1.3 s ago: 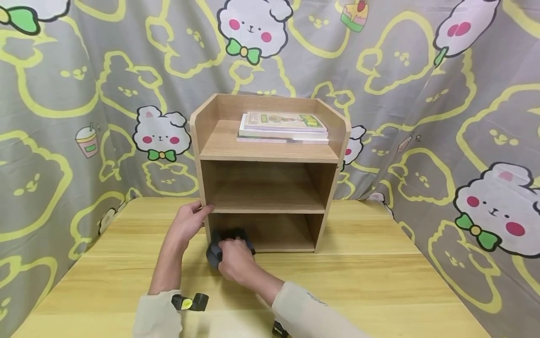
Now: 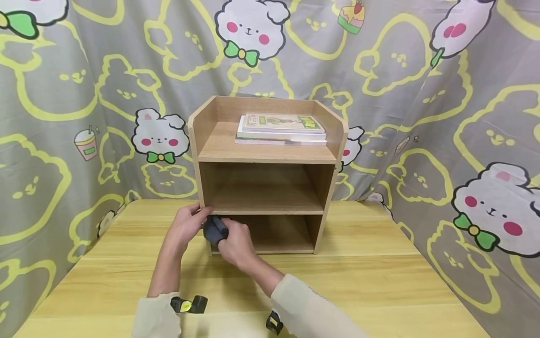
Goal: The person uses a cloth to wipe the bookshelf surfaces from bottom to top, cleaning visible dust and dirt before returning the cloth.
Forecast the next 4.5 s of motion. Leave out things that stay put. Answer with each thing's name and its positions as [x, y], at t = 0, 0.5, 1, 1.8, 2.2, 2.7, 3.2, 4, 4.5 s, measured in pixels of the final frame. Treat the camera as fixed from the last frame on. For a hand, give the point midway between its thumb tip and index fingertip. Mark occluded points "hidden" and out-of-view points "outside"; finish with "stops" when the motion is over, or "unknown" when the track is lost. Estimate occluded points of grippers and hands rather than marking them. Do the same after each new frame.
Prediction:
dark blue-gray cloth: [215, 230] [226, 241] [250, 242] [264, 242] [263, 243] [263, 244] [264, 245] [270, 249] [270, 249]
right hand: [219, 238] [224, 258] [249, 256] [264, 255] [264, 254] [255, 254] [257, 253] [279, 223] [329, 198]

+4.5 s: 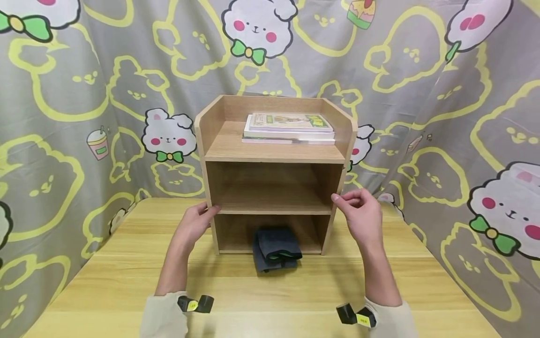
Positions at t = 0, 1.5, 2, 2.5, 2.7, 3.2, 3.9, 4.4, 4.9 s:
left hand: [217, 205] [218, 205] [218, 205] [218, 205] [219, 205] [205, 191] [287, 239] [290, 256] [278, 256]

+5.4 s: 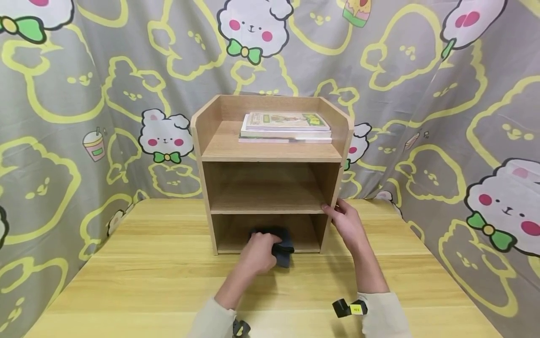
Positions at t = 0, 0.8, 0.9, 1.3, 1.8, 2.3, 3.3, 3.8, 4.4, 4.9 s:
dark blue-gray cloth: [278, 245] [242, 200] [243, 201] [243, 204] [245, 205] [243, 204] [309, 205] [283, 201] [245, 198] [242, 200]
left hand: [275, 251] [236, 203] [236, 203] [241, 208] [242, 210] [246, 213] [319, 211] [282, 207] [244, 202] [245, 208]
right hand: [326, 202] [326, 202] [325, 202] [326, 202] [322, 220] stops

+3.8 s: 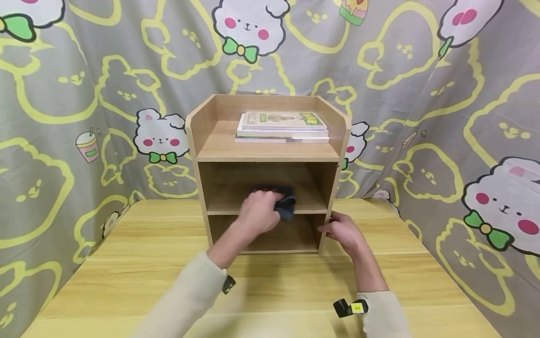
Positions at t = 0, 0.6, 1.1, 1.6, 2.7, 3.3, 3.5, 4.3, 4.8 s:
dark blue-gray cloth: [280, 202] [242, 199] [239, 201] [260, 202] [308, 205] [288, 205] [267, 204] [237, 201] [257, 202]
left hand: [280, 207] [241, 202] [242, 209] [270, 207] [317, 213] [290, 210] [265, 209] [240, 208] [265, 214]

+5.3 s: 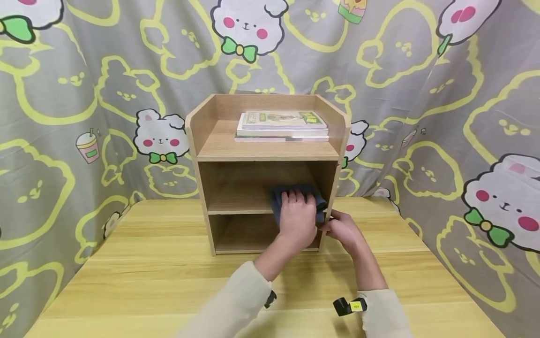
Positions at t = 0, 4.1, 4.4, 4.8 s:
dark blue-gray cloth: [300, 201] [341, 180] [338, 180] [330, 189]
left hand: [310, 209] [338, 179] [333, 181] [327, 200]

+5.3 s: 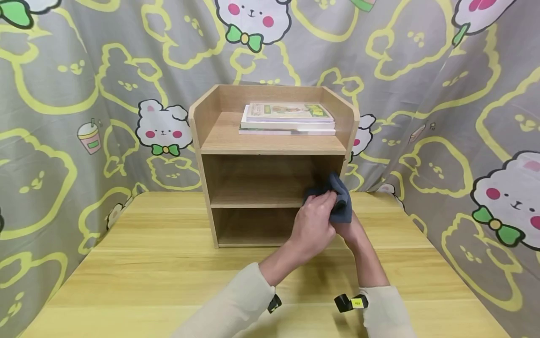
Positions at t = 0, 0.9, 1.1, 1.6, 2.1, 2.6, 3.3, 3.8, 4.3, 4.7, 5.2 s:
dark blue-gray cloth: [335, 199] [291, 198] [272, 190] [265, 187] [267, 187] [267, 188] [268, 188] [264, 191] stops
left hand: [332, 209] [284, 206] [267, 200] [284, 194] [285, 196] [281, 197] [275, 198] [214, 181] [208, 203] [218, 210] [217, 219]

